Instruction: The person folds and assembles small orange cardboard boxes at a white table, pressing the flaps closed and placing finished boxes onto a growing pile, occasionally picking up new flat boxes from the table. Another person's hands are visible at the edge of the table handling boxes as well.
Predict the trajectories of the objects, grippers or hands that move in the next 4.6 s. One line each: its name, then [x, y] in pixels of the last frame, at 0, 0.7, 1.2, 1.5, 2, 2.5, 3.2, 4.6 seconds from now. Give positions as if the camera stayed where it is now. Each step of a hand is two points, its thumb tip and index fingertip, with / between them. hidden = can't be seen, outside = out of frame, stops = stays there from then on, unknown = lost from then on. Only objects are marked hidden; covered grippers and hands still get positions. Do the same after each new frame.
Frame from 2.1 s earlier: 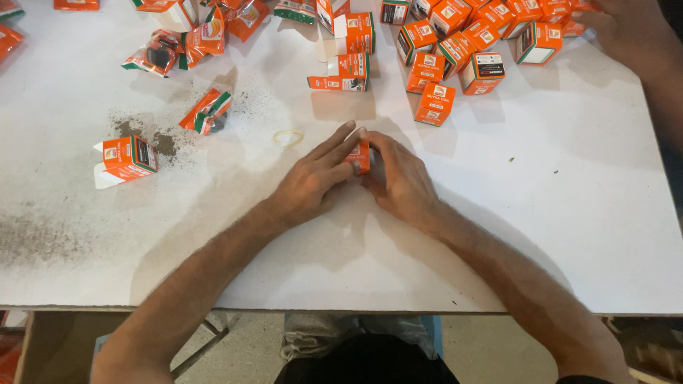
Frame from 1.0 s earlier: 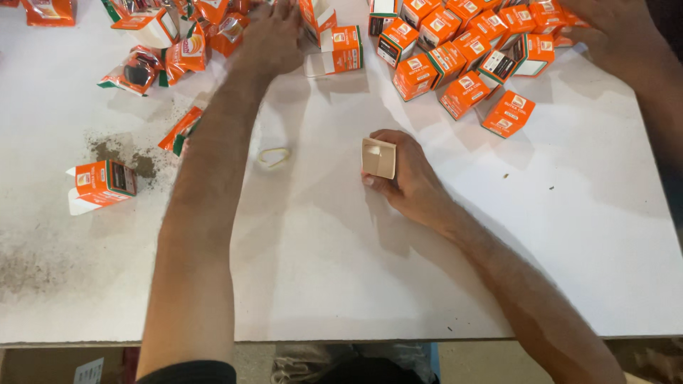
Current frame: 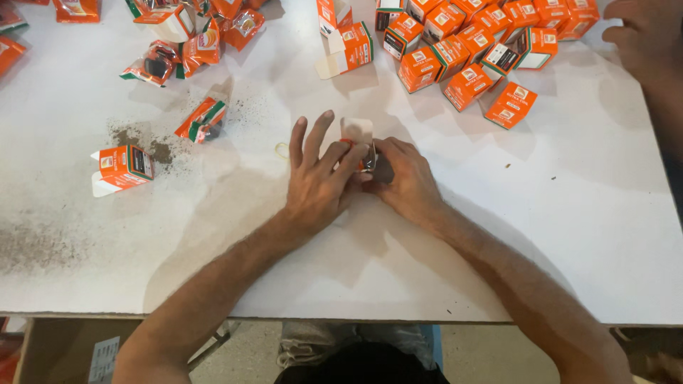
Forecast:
small orange cardboard box: [361, 156] [358, 155] [356, 159] [357, 158] [364, 163] [447, 78] [448, 72] [448, 72]
small orange cardboard box: [350, 49] [350, 49] [350, 49] [350, 49] [350, 49] [352, 46] [364, 157] [357, 155]
orange and green plastic packet: [202, 119] [202, 119] [202, 119] [202, 119] [202, 119] [202, 119] [209, 106] [358, 160]
left hand: [367, 178]/[369, 149] [351, 147]/[348, 146] [350, 147]/[353, 147] [354, 172]/[362, 147] [363, 188]/[364, 165] [350, 78]/[336, 39] [223, 115]/[211, 91] [359, 154]/[351, 138]
right hand: [361, 186]/[371, 147] [363, 180]/[383, 131] [362, 180]/[362, 147] [368, 178]/[379, 144] [368, 178]/[371, 148] [392, 141]/[415, 94] [358, 179]/[370, 130] [362, 183]/[374, 136]

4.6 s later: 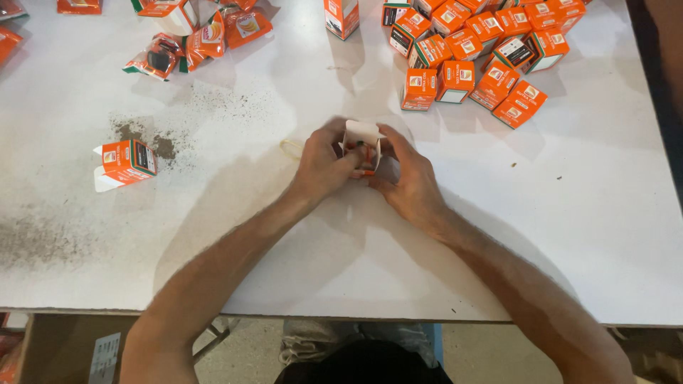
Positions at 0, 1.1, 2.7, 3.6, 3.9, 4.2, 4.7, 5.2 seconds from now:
small orange cardboard box: [362, 153] [363, 158] [439, 66] stops
small orange cardboard box: [341, 18] [341, 18] outside [367, 136] [368, 155] [371, 158] [369, 151] [362, 149]
orange and green plastic packet: hidden hidden hidden [268, 53] [308, 112] [364, 151] [363, 149] hidden
left hand: [363, 152]/[356, 136] [356, 174]/[358, 154] outside [280, 70]/[261, 38] [309, 129]/[294, 96] [360, 170]/[365, 134] [362, 150]/[350, 116] [365, 144]/[359, 140]
right hand: [366, 182]/[379, 134] [370, 175]/[387, 149] [380, 127]/[395, 75] [366, 161]/[369, 119] [365, 184]/[366, 149] [367, 183]/[367, 143] [363, 180]/[367, 146] [368, 177]/[374, 139]

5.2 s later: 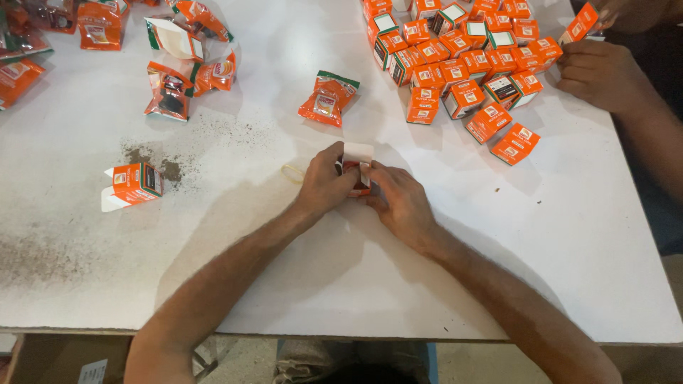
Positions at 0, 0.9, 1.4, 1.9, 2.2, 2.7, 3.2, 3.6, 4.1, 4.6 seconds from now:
small orange cardboard box: [357, 175] [358, 180] [364, 172] [415, 121] stops
small orange cardboard box: [136, 182] [136, 182] [136, 182] [289, 186] [380, 157] [360, 169] [356, 172] [351, 172] [347, 169] [350, 174]
orange and green plastic packet: [329, 98] [329, 98] [329, 98] [329, 98] [345, 88] [324, 125] [354, 170] [348, 170] hidden hidden
left hand: [360, 171]/[355, 167] [354, 194]/[358, 175] [332, 199]/[342, 175] [283, 202]/[296, 165] [342, 112]/[356, 70] [320, 141]/[322, 113] [357, 189]/[354, 163] [349, 172]/[333, 139] [351, 177]/[349, 164] [346, 163]/[351, 154]
right hand: [363, 201]/[369, 166] [365, 196]/[383, 175] [377, 189]/[371, 170] [340, 210]/[345, 157] [370, 179]/[381, 146] [359, 193]/[366, 162] [354, 195]/[357, 167] [351, 197]/[355, 167] [361, 193]/[357, 158] [360, 195]/[359, 169]

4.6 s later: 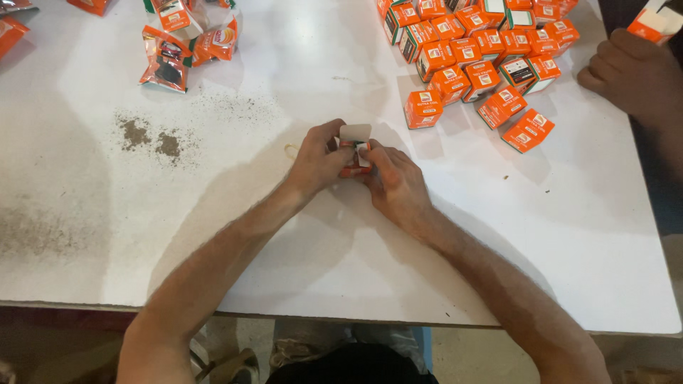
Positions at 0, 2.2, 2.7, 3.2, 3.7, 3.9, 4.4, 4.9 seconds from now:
small orange cardboard box: [355, 156] [448, 110] [431, 106] [439, 100] stops
small orange cardboard box: hidden hidden [292, 5] [208, 47] [208, 47] [304, 101] [376, 122] [376, 122]
small orange cardboard box: hidden hidden hidden [219, 95] [219, 95] [248, 116] [307, 127] [307, 127]
small orange cardboard box: hidden hidden hidden [182, 87] [182, 87] [190, 113] [269, 125] [269, 125]
small orange cardboard box: hidden hidden hidden [154, 54] [154, 54] [192, 84] [270, 86] [270, 86]
small orange cardboard box: hidden hidden hidden [117, 58] [142, 66] [158, 71] [236, 80] [236, 80]
small orange cardboard box: hidden hidden hidden [32, 82] [32, 82] [32, 82] [32, 82] [144, 82]
small orange cardboard box: hidden hidden hidden [36, 98] [36, 98] [36, 98] [36, 98] [123, 117]
orange and green plastic packet: hidden hidden hidden outside [180, 23] [263, 74] [309, 80] [309, 80]
orange and green plastic packet: hidden hidden hidden [152, 102] [152, 102] [155, 107] [233, 121] [233, 121]
orange and green plastic packet: hidden hidden hidden outside outside outside [249, 10] [249, 10]
orange and green plastic packet: hidden hidden hidden outside outside outside [2, 44] [153, 36]
left hand: [351, 145]/[356, 135] outside [302, 2]/outside unknown
right hand: [364, 178]/[364, 152] [396, 157]/[381, 125] [391, 133]/[398, 99] [416, 141]/[429, 109] [425, 141]/[440, 104] [428, 134]/[443, 100] [415, 136]/[432, 103] unknown

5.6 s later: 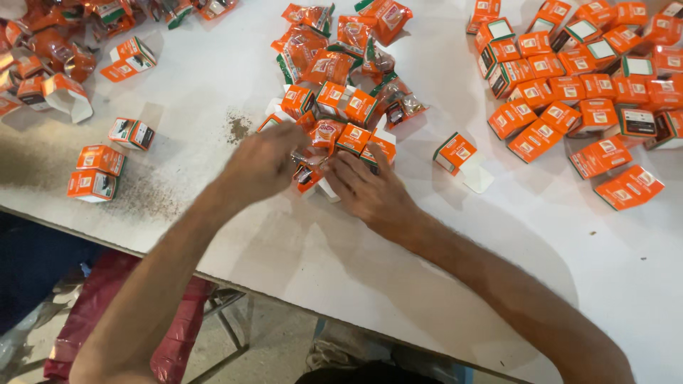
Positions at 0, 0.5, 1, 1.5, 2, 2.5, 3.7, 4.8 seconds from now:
small orange cardboard box: [314, 179] [420, 209] [426, 215] [416, 201] [416, 202] [419, 207] [623, 150] [623, 150]
small orange cardboard box: [457, 155] [457, 155] [457, 155] [457, 155] [457, 155] [457, 155] [457, 188] [417, 202]
orange and green plastic packet: [306, 160] [362, 193] [424, 215] [417, 205] hidden hidden hidden hidden
orange and green plastic packet: [398, 103] [398, 103] [398, 103] [398, 103] [398, 103] [398, 103] [398, 103] [414, 200]
left hand: [286, 150]/[306, 135] [350, 204]/[350, 189] [422, 230]/[426, 200] [420, 198]/[425, 187] [406, 187]/[418, 191] [412, 230]/[422, 205] [418, 165]/[439, 128] [421, 223]/[428, 200]
right hand: [348, 205]/[335, 170] [416, 236]/[427, 205] [415, 231]/[430, 203] [420, 234]/[438, 190] [422, 230]/[424, 196] [425, 229]/[440, 204] [455, 207]/[480, 177] [421, 237]/[430, 191]

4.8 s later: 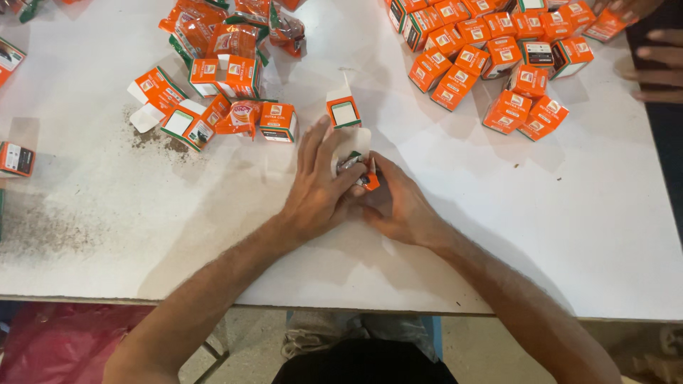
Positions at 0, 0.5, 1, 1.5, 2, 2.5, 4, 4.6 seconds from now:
small orange cardboard box: [361, 171] [356, 170] [355, 174] [357, 174] [399, 139] [476, 126] stops
small orange cardboard box: [343, 111] [343, 111] [343, 111] [343, 111] [343, 111] [384, 154] [373, 182] [364, 183]
orange and green plastic packet: [240, 117] [240, 117] [240, 117] [240, 117] [240, 117] [240, 117] [367, 177] [362, 181]
left hand: [363, 190]/[364, 165] [355, 168]/[354, 156] [348, 162]/[355, 160] [356, 193]/[357, 174] [347, 172]/[345, 142] [321, 165]/[338, 123] [364, 172]/[355, 148] [344, 170]/[358, 169]
right hand: [366, 204]/[366, 156] [370, 196]/[376, 145] [369, 197]/[361, 162] [368, 198]/[378, 164] [399, 165]/[400, 142] [373, 178]/[389, 137] [363, 206]/[376, 164] [370, 204]/[371, 179]

